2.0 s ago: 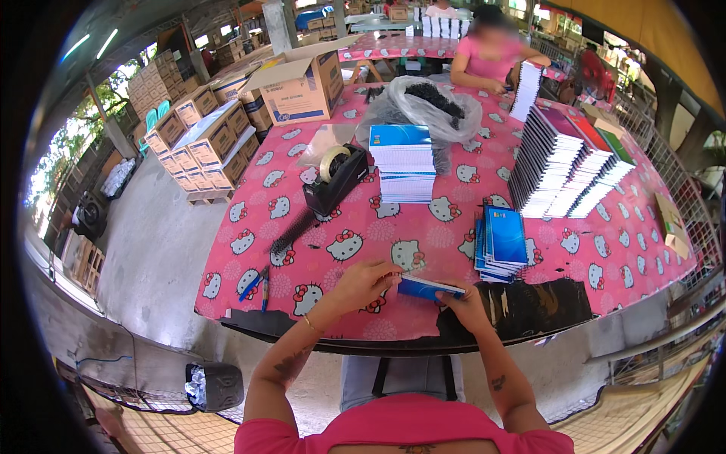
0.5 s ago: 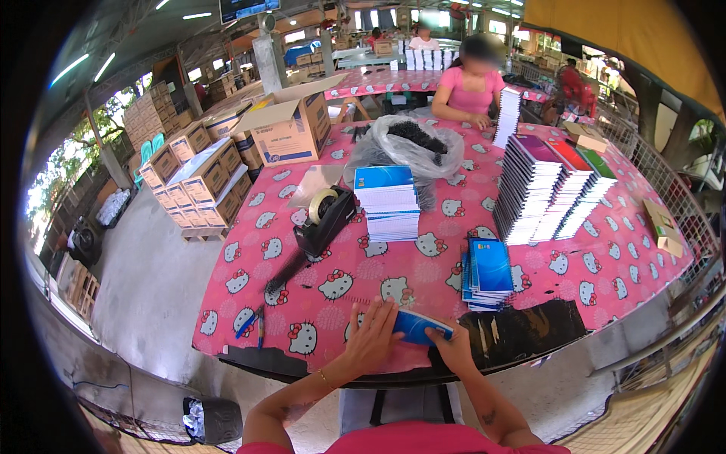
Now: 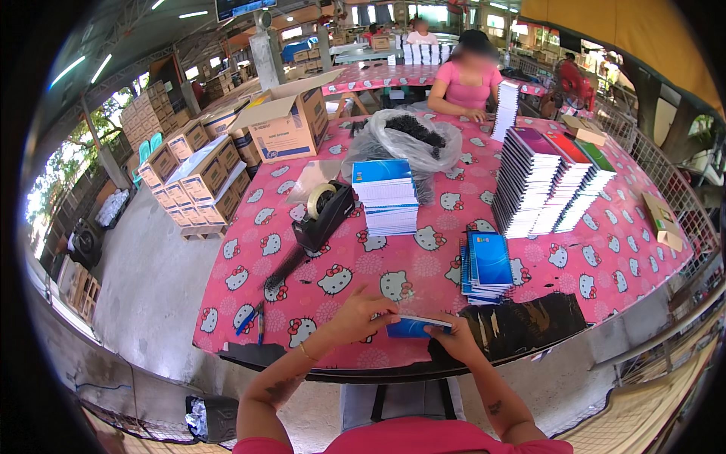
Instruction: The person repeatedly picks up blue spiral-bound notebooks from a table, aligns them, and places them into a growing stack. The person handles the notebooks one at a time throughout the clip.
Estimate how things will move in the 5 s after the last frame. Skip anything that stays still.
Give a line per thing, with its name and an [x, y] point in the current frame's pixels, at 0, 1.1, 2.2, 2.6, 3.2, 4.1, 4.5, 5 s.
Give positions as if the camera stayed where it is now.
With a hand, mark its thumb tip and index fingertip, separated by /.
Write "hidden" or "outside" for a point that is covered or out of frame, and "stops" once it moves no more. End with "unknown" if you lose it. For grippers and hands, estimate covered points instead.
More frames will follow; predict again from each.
left hand: [394, 321]/[394, 313] [425, 333]/[407, 289] [425, 332]/[419, 303] [431, 338]/[431, 307] [432, 327]/[431, 318] [430, 329]/[428, 318] stops
right hand: [427, 329]/[423, 318] [425, 322]/[422, 313] [421, 326]/[415, 316] [421, 328]/[418, 315] [434, 332]/[437, 318] [436, 327]/[434, 316] [437, 327]/[434, 319] [443, 327]/[440, 319]

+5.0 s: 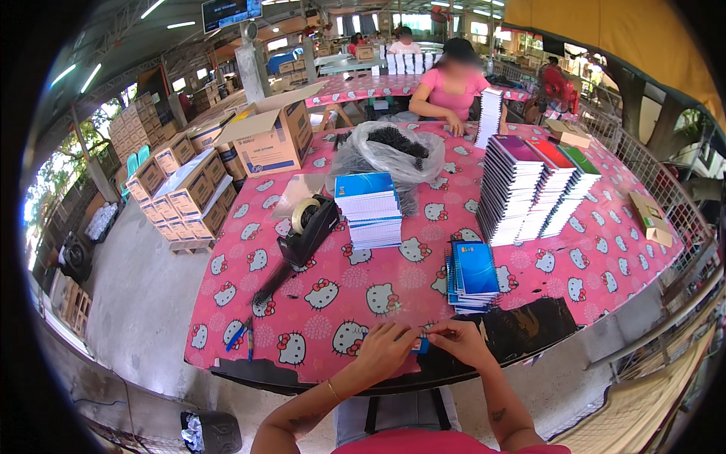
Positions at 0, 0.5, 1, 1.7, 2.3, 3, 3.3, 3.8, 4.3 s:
blue spiral notebook: [417, 343] [418, 343] [421, 325] [450, 272] [478, 263] stops
left hand: [415, 342]/[417, 331] [415, 346]/[420, 334] [425, 339]/[428, 323] [437, 285]/[438, 263] [419, 218]/[406, 200] [342, 185]/[341, 187] [340, 185]/[339, 188] [335, 187]/[335, 191] [336, 188]/[333, 192]
right hand: [430, 338]/[427, 330] [428, 337]/[431, 335] [429, 337]/[435, 313] [466, 307]/[476, 301] [427, 352]/[430, 340] [373, 218]/[390, 199] [374, 220]/[388, 200] [376, 217]/[382, 201] [382, 195]/[383, 188]

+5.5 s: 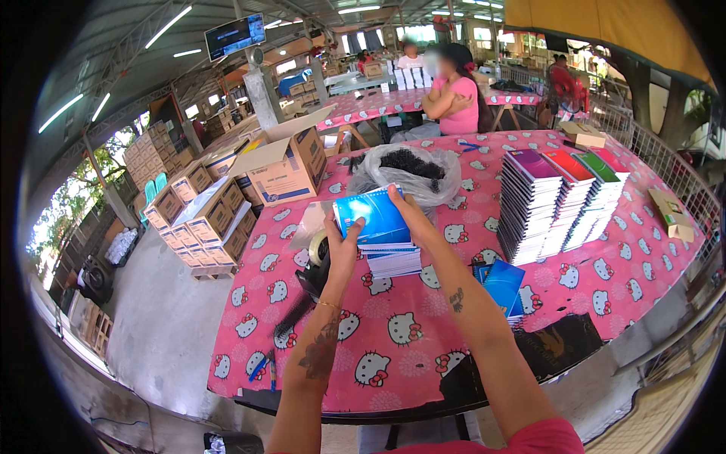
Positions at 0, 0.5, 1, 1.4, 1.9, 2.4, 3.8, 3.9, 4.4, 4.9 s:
stack of blue notebooks: [372, 219] [395, 315] [406, 323] [407, 321] [391, 307] [404, 308] [402, 301] stops
bundle of black spiral coils: [293, 316] [293, 316] [293, 316] [293, 316] [293, 316] [293, 316] [293, 316] [293, 316] [294, 313] [316, 321]
left hand: [358, 220]/[339, 207] [381, 333]/[367, 291] [416, 333]/[389, 291] [431, 343]/[409, 300] [385, 297]/[380, 298] [385, 312]/[371, 301] [399, 357]/[383, 333] [365, 336]/[353, 316] [318, 316]/[309, 308] [334, 325]/[321, 311]
right hand: [391, 189]/[392, 196] [409, 320]/[419, 287] [409, 343]/[425, 296] [413, 339]/[427, 298] [413, 323]/[433, 300] [416, 301]/[427, 279] [430, 353]/[430, 340] [437, 354]/[438, 342] [436, 357]/[432, 344] [433, 359]/[429, 346]

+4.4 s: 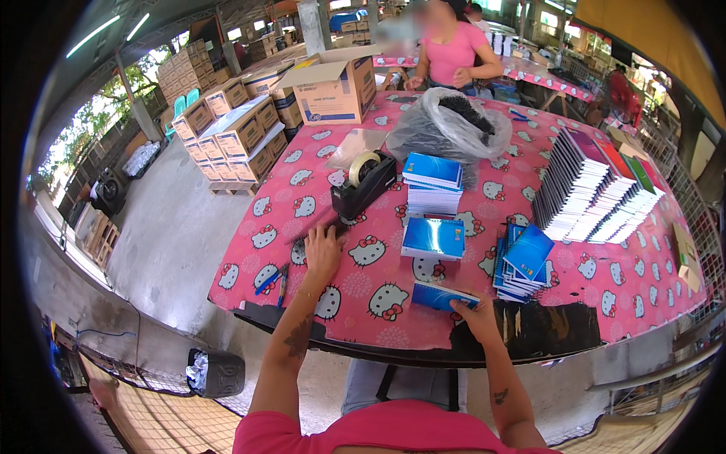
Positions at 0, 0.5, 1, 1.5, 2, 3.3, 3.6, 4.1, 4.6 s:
blue spiral notebook: [444, 297] [440, 299] [441, 299] [442, 299] [442, 300] [442, 306] [438, 306] [438, 301] [432, 307]
bundle of black spiral coils: [316, 230] [337, 244] [349, 246] stops
left hand: [339, 239]/[331, 229] [352, 252]/[342, 235] [387, 259]/[388, 249] [405, 291]/[405, 284] [404, 274]/[398, 283] [420, 308]/[421, 285] [422, 295]/[427, 285] [418, 319]/[420, 288] [425, 325]/[423, 286]
right hand: [450, 304]/[449, 291] [447, 305]/[446, 292] [450, 306]/[448, 292] [450, 305]/[447, 291] [449, 307]/[447, 293] [450, 307]/[448, 296] [446, 309]/[444, 297] [445, 305]/[444, 291] [437, 310]/[435, 301]

